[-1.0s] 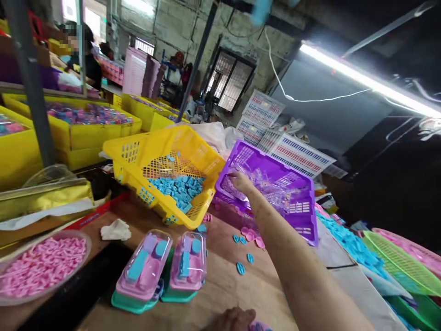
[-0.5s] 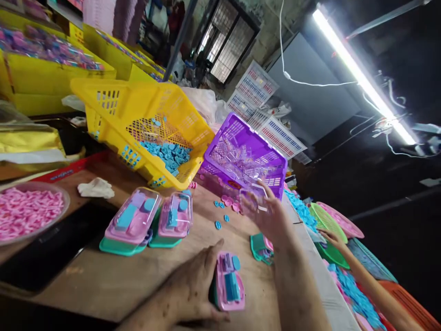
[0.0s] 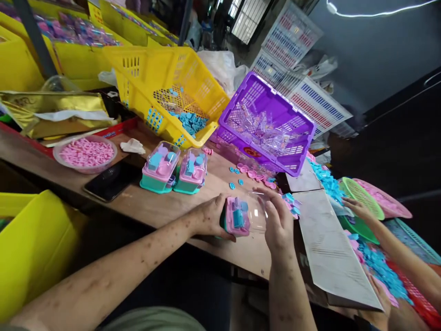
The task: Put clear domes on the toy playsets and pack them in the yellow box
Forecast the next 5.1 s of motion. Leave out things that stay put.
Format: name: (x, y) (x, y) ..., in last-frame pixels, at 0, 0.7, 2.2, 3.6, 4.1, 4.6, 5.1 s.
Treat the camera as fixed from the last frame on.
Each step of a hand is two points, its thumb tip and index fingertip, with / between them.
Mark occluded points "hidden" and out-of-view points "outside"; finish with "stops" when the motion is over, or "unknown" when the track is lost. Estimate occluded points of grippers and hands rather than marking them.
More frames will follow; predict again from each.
pink and teal toy playset: (236, 217) (236, 216) (236, 221) (231, 220) (217, 179) stops
clear plastic dome: (256, 211) (238, 209) (240, 214) (235, 215) (221, 172) stops
pink and teal toy playset: (291, 205) (291, 205) (291, 205) (291, 205) (282, 208) (246, 228) (249, 222)
left hand: (234, 243)/(234, 200) (234, 243)/(235, 200) (228, 204)/(233, 206) (227, 237)/(226, 217) (224, 206)/(239, 194) (236, 244)/(243, 208) (235, 225)/(244, 210)
right hand: (265, 200)/(258, 190) (245, 204)/(237, 190) (237, 209)/(235, 195) (245, 194)/(237, 188) (274, 203)/(278, 193) (259, 141)/(253, 140) (255, 118)/(254, 117)

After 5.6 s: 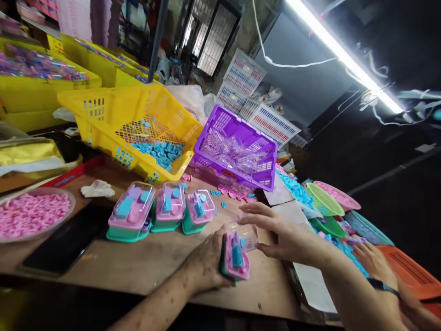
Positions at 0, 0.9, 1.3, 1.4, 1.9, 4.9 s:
clear plastic dome: (243, 237) (241, 257) (239, 254) (238, 254) (239, 253) hidden
right hand: (257, 245)/(236, 223) (231, 267)/(225, 239) (235, 252)/(233, 228) (238, 250)/(233, 227) (235, 248)/(233, 226) unknown

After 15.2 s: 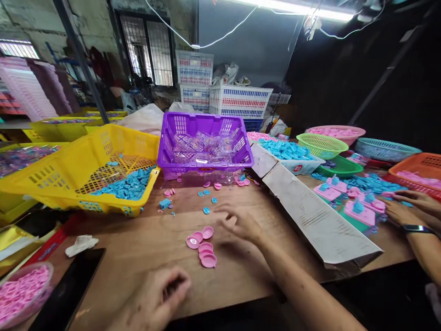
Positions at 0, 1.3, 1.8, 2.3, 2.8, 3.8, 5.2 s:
pink oval plastic piece: hidden (216, 184) (181, 210) (180, 241) (170, 250) (142, 276) (144, 272)
pink oval plastic piece: hidden hidden (188, 207) (190, 230) (188, 231) (162, 247) (162, 247)
bunch of pink oval pieces: (242, 182) (236, 202) (234, 205) (234, 205) (223, 217) (183, 271) (197, 265)
left hand: (186, 284)/(185, 292) (217, 183)/(216, 187) (191, 205)/(183, 213) (187, 222)/(185, 227) (187, 223)/(190, 218) (142, 276)/(138, 265) (20, 270)/(24, 266)
right hand: (217, 218)/(211, 211) (232, 209)/(230, 205) (236, 180)/(239, 179) (226, 194)/(225, 195) (224, 207)/(220, 202) (191, 289)/(186, 277) (202, 266)/(200, 259)

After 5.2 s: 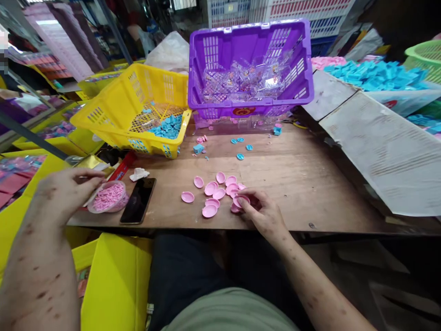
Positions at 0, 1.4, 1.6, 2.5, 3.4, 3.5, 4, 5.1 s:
pink oval plastic piece: (241, 200) (229, 215) (228, 216) (234, 214) (209, 211) (208, 209) (212, 211) (214, 211)
left hand: (105, 179)/(107, 178) (215, 206)/(222, 202) (216, 207)/(220, 207) (223, 212)/(228, 213) (119, 191)/(118, 192) (117, 191)/(115, 192) (109, 185)/(105, 185) (107, 191)/(108, 187)
right hand: (238, 198)/(235, 194) (226, 224)/(224, 219) (227, 226)/(222, 221) (233, 223)/(232, 223) (211, 213)/(207, 210) (209, 211)/(206, 211) (217, 215)/(210, 215) (217, 216)/(213, 215)

